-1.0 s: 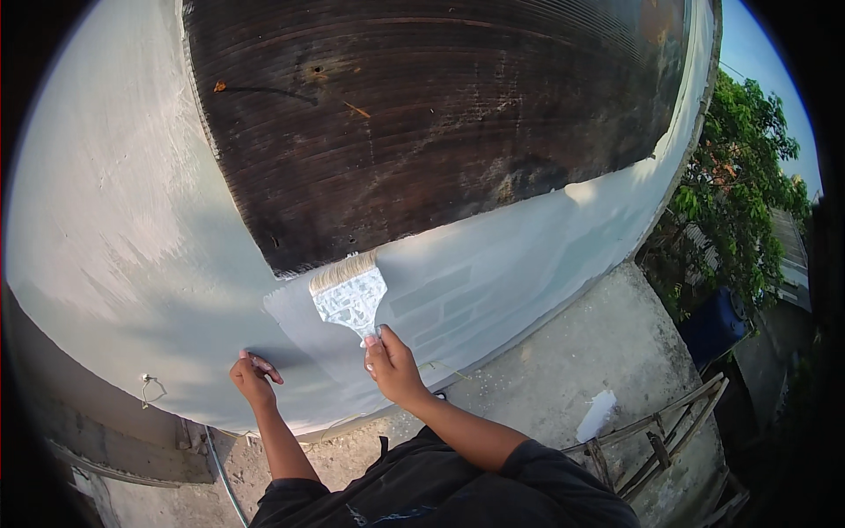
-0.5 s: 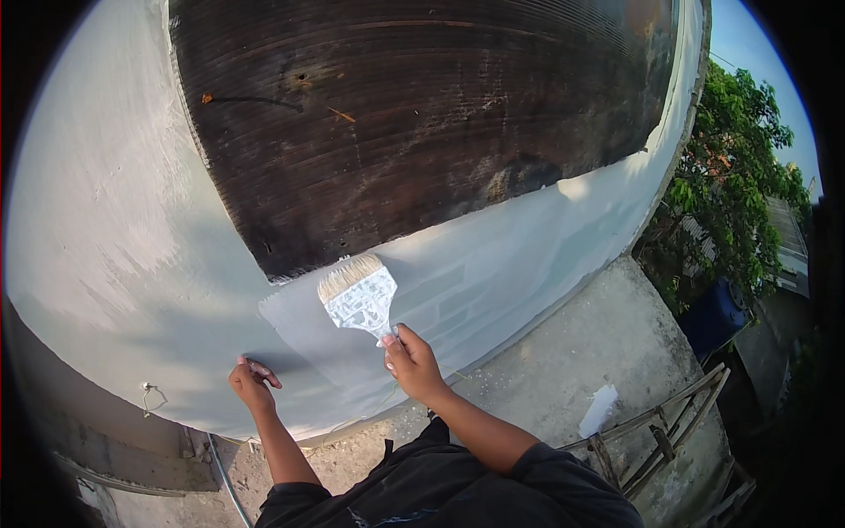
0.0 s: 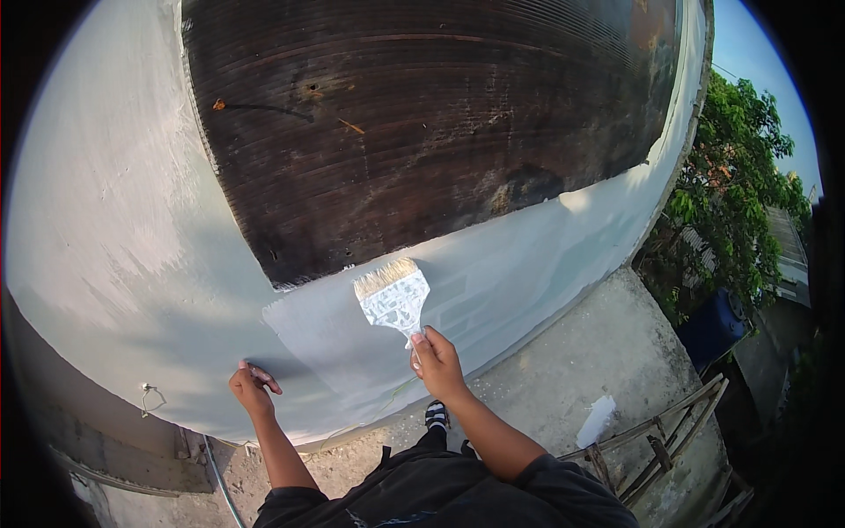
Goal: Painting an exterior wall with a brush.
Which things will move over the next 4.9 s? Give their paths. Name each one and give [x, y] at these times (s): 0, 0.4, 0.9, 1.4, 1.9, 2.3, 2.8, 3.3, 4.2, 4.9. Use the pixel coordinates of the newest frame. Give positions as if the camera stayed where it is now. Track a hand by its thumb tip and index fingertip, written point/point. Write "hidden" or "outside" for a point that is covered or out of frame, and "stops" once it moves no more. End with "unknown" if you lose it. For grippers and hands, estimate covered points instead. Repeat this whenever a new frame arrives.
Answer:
wide white paintbrush: [395, 300] [407, 310] [428, 305] [372, 304] [371, 315] [351, 306] [348, 313] [350, 305] [350, 351] [343, 333]
left hand: [237, 362]/[259, 380] [239, 361]/[262, 379] [240, 361]/[262, 379] [242, 360]/[261, 375] [243, 360]/[266, 379] [246, 359]/[268, 379] [256, 360]/[274, 379] [215, 383]/[232, 399] [201, 392]/[219, 406] [203, 392]/[221, 408]
right hand: [413, 337]/[418, 356] [426, 341]/[427, 357] [447, 337]/[445, 354] [395, 343]/[397, 356] [390, 348]/[392, 362] [373, 343]/[376, 356] [368, 351]/[370, 366] [371, 351]/[365, 369] [362, 377]/[359, 391] [357, 361]/[351, 375]

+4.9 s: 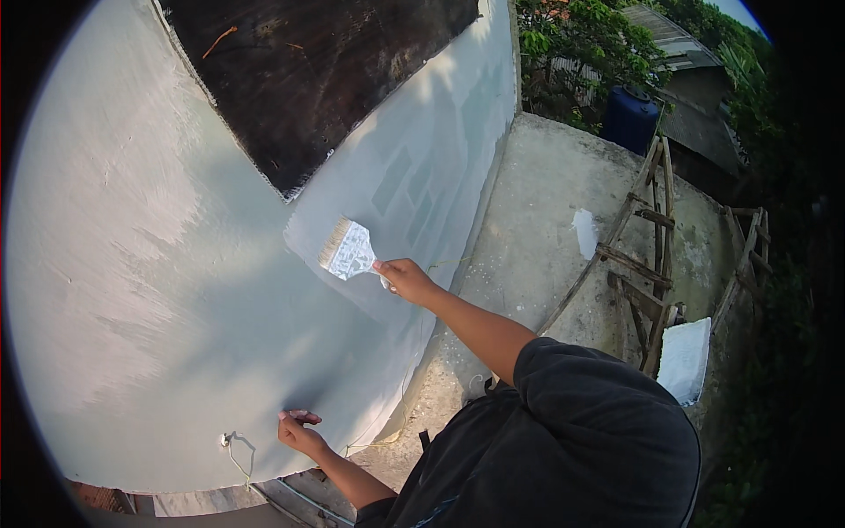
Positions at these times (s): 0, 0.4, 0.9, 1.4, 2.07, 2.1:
wide white paintbrush: [350, 252] [401, 276] [400, 283] [379, 267] [511, 314] [520, 313]
right hand: [377, 263]/[380, 283] [421, 288]/[432, 307] [420, 286]/[434, 303] [403, 277]/[408, 297] [522, 324]/[528, 343] [534, 324]/[537, 343]

